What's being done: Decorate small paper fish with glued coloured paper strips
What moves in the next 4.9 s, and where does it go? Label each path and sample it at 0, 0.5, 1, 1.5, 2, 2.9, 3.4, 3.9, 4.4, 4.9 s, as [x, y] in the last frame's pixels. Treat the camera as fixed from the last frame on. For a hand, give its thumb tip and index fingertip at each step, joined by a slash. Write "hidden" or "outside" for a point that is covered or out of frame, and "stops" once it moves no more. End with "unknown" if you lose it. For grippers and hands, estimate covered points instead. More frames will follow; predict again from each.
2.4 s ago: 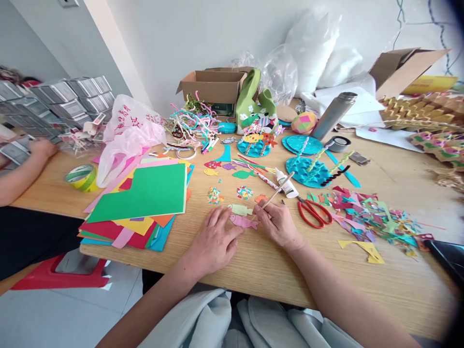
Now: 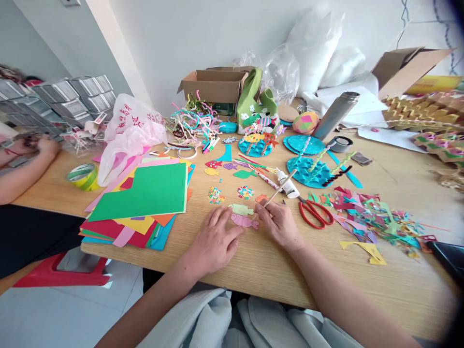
thin wooden stick: [278, 190] [281, 190] [279, 190] [287, 193] [287, 194] [277, 190] [281, 189] [275, 191] [284, 190] [285, 193]
right hand: [258, 206]/[259, 218] [258, 204]/[259, 217] [257, 206]/[258, 219] [257, 202]/[255, 211] [256, 202]/[253, 209] [257, 207]/[259, 219] [258, 206]/[258, 218] [256, 207]/[258, 219] [258, 204]/[257, 214] [254, 203]/[250, 209]

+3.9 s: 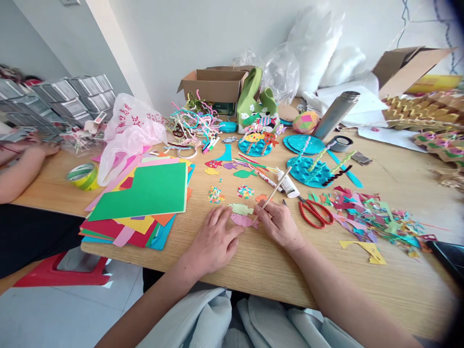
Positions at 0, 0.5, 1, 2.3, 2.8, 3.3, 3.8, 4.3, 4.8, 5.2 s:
thin wooden stick: [275, 190] [284, 189] [285, 192] [281, 191] [280, 191] [280, 191] [278, 190] [321, 214] [306, 256] [283, 271]
left hand: [235, 239]/[245, 229] [234, 239]/[244, 229] [234, 239]/[244, 229] [234, 239]/[244, 229] [234, 239]/[244, 229] [234, 240]/[244, 229] [234, 240]/[244, 229] [233, 239]/[243, 222] [233, 234]/[237, 210] [235, 230]/[241, 212]
right hand: [256, 206]/[258, 219] [258, 204]/[257, 214] [254, 202]/[250, 209] [258, 206]/[258, 217] [258, 206]/[258, 217] [258, 207]/[258, 218] [257, 206]/[258, 218] [280, 195]/[268, 191] [275, 227]/[262, 223] [268, 244]/[253, 236]

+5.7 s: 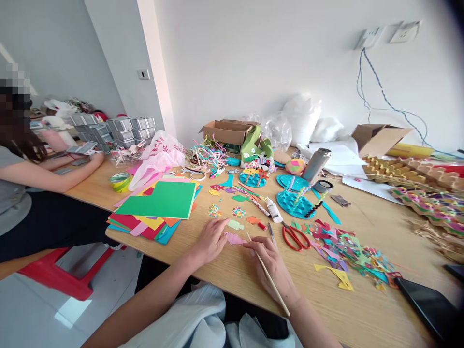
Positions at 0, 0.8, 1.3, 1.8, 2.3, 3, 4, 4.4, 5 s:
thin wooden stick: [267, 273] [275, 253] [259, 247] [259, 248] [261, 243] [257, 234] stops
left hand: [226, 234]/[230, 220] [218, 224]/[221, 214] [214, 223]/[218, 218] [214, 223]/[217, 218] [216, 224]/[219, 220] [214, 238]/[227, 234] [215, 236]/[224, 239] [213, 234]/[224, 237] [212, 232]/[221, 235]
right hand: [255, 251]/[244, 246] [268, 234]/[256, 228] [257, 235]/[247, 228] [259, 235]/[248, 227] [261, 230]/[253, 224] [263, 252]/[248, 240] [293, 243]/[286, 238] [297, 240]/[295, 238] [271, 208]/[278, 209]

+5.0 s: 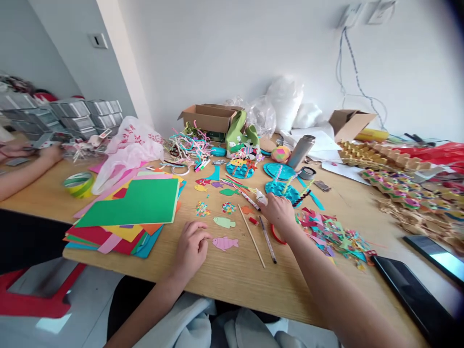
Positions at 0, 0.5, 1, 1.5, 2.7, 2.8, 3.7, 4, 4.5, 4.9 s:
green paper strip: hidden hidden hidden hidden hidden [234, 188] [239, 190] [217, 240] [225, 263] [223, 262]
left hand: [200, 237]/[211, 239] [200, 236]/[211, 240] [200, 236]/[211, 239] [200, 237]/[211, 239] [200, 235]/[210, 237] [199, 234]/[210, 236] [207, 232]/[213, 229] [224, 236]/[224, 249] [224, 242]/[222, 250] [222, 232]/[226, 233]
right hand: [261, 201]/[267, 201] [267, 199]/[274, 201] [252, 201]/[256, 204] [256, 201]/[261, 203] [241, 188]/[242, 186] [242, 187]/[242, 186] [251, 193]/[249, 195] [236, 254]/[234, 260] [226, 267]/[229, 278] [221, 267]/[225, 264]

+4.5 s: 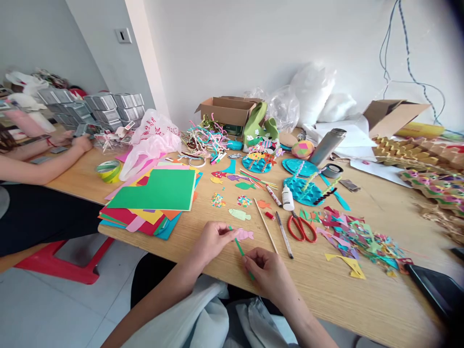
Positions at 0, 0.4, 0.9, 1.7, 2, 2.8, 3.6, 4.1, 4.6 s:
green paper strip: [241, 252] [238, 251] [242, 233] [235, 248] [235, 247] [235, 246] stops
left hand: [241, 232]/[239, 240] [238, 223]/[242, 225] [234, 209]/[232, 228] [239, 227]/[239, 230] [239, 227]/[239, 230] [240, 218]/[234, 225] stops
right hand: [242, 256]/[245, 267] [238, 255]/[241, 253] [241, 247]/[240, 249] [234, 254]/[234, 260] [233, 254]/[234, 262] [235, 253]/[236, 263] [238, 260]/[234, 265] [241, 260]/[238, 273] [252, 257]/[248, 262]

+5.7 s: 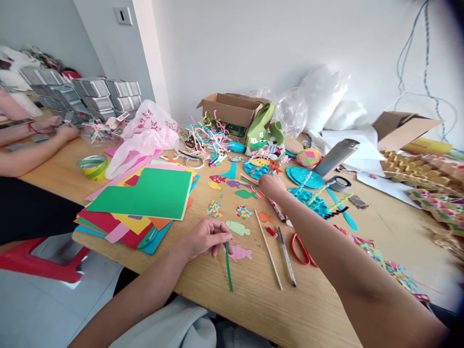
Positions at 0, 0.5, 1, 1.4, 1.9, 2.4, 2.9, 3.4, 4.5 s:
green paper strip: [228, 266] [228, 268] [228, 268] [228, 270] [228, 270] [226, 264] [219, 271] stops
red paper strip: [252, 186] [252, 186] [252, 186] [255, 184] [258, 176] [256, 208] [235, 262] [230, 265] [258, 186]
right hand: [258, 184]/[259, 187] [258, 184]/[261, 181] [261, 184]/[262, 185] [257, 189]/[259, 185] [262, 185]/[262, 183] [257, 217]/[261, 227] [234, 273]/[240, 286] [229, 275]/[235, 288] [263, 192]/[263, 196]

